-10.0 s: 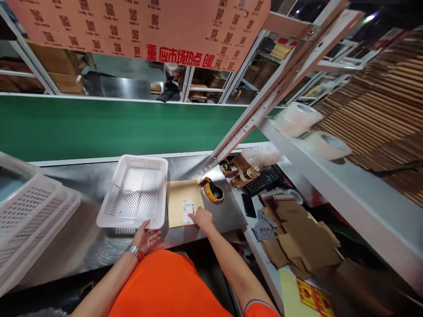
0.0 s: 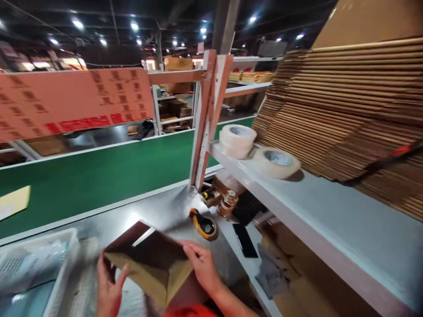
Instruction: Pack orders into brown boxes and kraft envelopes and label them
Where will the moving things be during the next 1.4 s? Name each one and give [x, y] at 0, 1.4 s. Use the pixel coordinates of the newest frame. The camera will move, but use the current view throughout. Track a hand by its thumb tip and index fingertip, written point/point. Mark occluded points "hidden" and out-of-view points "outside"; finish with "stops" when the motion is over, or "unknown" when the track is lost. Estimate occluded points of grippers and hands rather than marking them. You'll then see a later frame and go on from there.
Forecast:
left hand: [126, 259]/[109, 246] [129, 277]/[126, 261]
right hand: [182, 245]/[175, 244] [150, 242]/[156, 237]

